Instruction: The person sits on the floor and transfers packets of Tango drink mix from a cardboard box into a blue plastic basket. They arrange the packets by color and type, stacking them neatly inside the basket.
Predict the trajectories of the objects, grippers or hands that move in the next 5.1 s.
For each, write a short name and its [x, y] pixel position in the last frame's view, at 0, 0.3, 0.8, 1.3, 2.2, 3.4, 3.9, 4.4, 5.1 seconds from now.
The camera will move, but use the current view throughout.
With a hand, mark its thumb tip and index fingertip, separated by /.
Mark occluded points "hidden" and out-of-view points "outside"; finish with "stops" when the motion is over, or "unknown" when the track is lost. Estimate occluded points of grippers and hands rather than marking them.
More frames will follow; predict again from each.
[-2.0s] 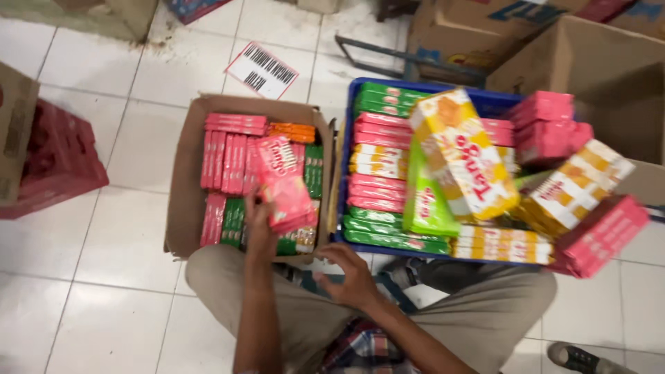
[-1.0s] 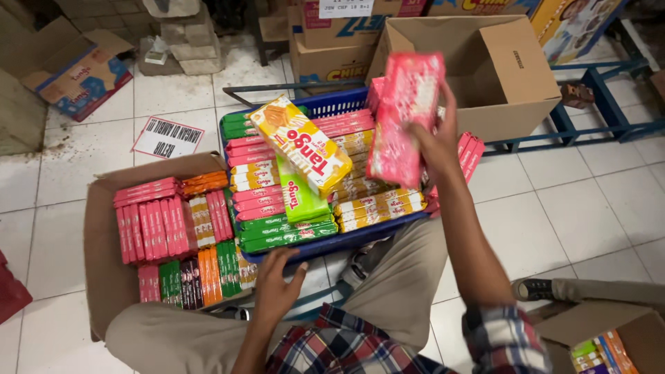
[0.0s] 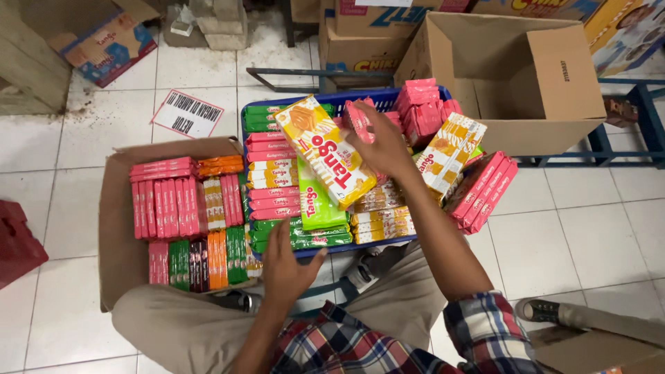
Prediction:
pink wafer packet bundle: [363, 125] [372, 140] stops
yellow Tango packet bundle: [325, 151] [319, 151] [379, 141] [341, 184] [305, 181] stops
lime green Tango packet bundle: [317, 197] [317, 197] [316, 156] [286, 126] [295, 126] stops
yellow and white Tango packet bundle: [449, 156] [449, 156] [449, 156] [449, 156] [450, 156] [263, 152] [268, 159] stops
lime green Tango packet bundle: hidden hidden hidden hidden hidden [442, 167] [449, 157] [442, 164] [457, 136]
left hand: [325, 253]/[289, 220] [356, 232]/[308, 187] [324, 204]/[308, 154] [269, 165]/[274, 132] [304, 217]/[286, 174] [277, 232]/[249, 200] [317, 271]/[316, 264] [336, 255]/[334, 235] [328, 251]/[334, 234]
right hand: [341, 136]/[353, 106] [312, 180]/[328, 126] [384, 157]/[396, 120] [345, 212]/[353, 164] [419, 176]/[454, 151] [263, 204]/[264, 149] [403, 174]/[415, 155] [432, 162]/[469, 152] [445, 152]/[449, 120]

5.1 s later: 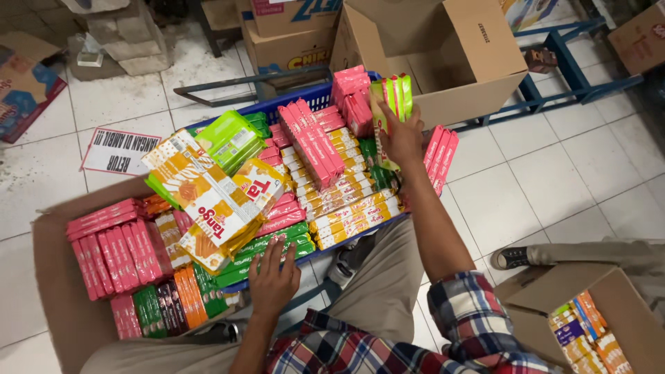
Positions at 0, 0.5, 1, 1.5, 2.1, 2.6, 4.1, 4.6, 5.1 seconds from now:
pink wafer packet bundle: [311, 143] [309, 139] [331, 166] [338, 178] [346, 187] [360, 180] stops
pink wafer packet bundle: [439, 159] [439, 159] [439, 159] [439, 159] [439, 159] [436, 163] [359, 121] [349, 157] [341, 157]
left hand: [293, 262]/[294, 244] [295, 260]/[296, 243] [302, 261]/[296, 241] [303, 261]/[297, 240] [311, 262]/[297, 241] [364, 225]/[354, 204] [356, 151]/[340, 109] [353, 176]/[337, 143] [374, 200]/[357, 160]
right hand: [385, 135]/[381, 103] [309, 159]/[326, 117] [337, 188]/[332, 146] [342, 199]/[332, 168] [321, 212]/[317, 179] [399, 194]/[410, 184] [441, 164]/[472, 128] [417, 202]/[430, 181] [412, 187]/[422, 173]

